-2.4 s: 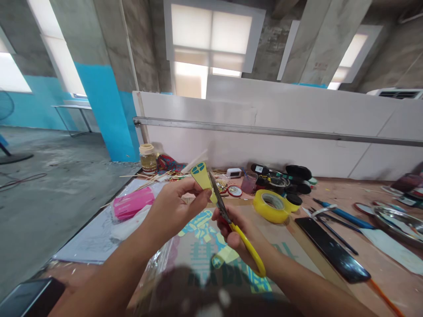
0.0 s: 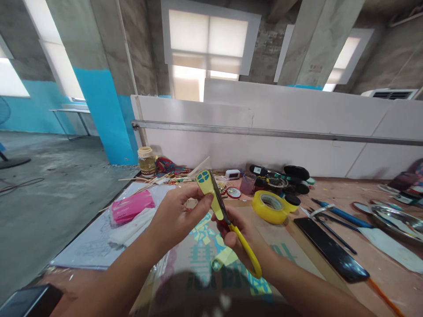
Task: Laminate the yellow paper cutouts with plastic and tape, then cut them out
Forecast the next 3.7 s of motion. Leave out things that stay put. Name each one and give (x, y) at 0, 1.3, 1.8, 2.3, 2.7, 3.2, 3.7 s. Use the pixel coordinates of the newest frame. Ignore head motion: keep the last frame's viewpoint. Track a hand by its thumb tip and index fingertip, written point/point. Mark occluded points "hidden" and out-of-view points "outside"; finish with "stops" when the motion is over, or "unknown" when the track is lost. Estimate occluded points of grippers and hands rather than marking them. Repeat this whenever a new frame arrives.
yellow-handled scissors: (230, 225) hidden (241, 218) (257, 196) (237, 203) (227, 207) (229, 208)
yellow paper cutout with blue flower: (209, 190) (217, 201) (218, 207) (221, 210) (222, 215) (223, 220) (224, 225)
clear plastic strip: (198, 167) (210, 179) (215, 182) (220, 184) (206, 188) (197, 198) (166, 219)
left hand: (210, 194)/(210, 206) (218, 206)/(217, 219) (221, 210)/(222, 223) (229, 217)/(226, 229) (213, 196)/(208, 188) (209, 192)/(209, 193) (187, 180)/(183, 182)

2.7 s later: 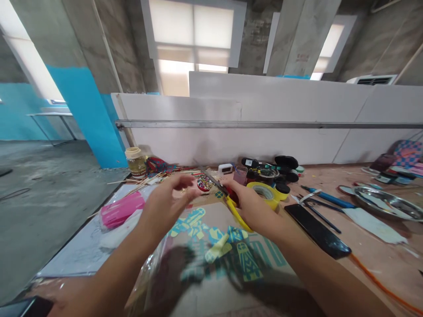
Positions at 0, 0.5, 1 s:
yellow-handled scissors: (226, 196) (218, 201) (220, 201)
yellow paper cutout with blue flower: (212, 209) (214, 214) (215, 218)
clear plastic strip: (193, 184) (185, 194) (158, 218)
left hand: (200, 191)/(196, 184) (197, 188)/(197, 189) (176, 177)/(174, 180)
right hand: (226, 202)/(217, 188) (226, 206)/(211, 196) (213, 212)/(209, 207)

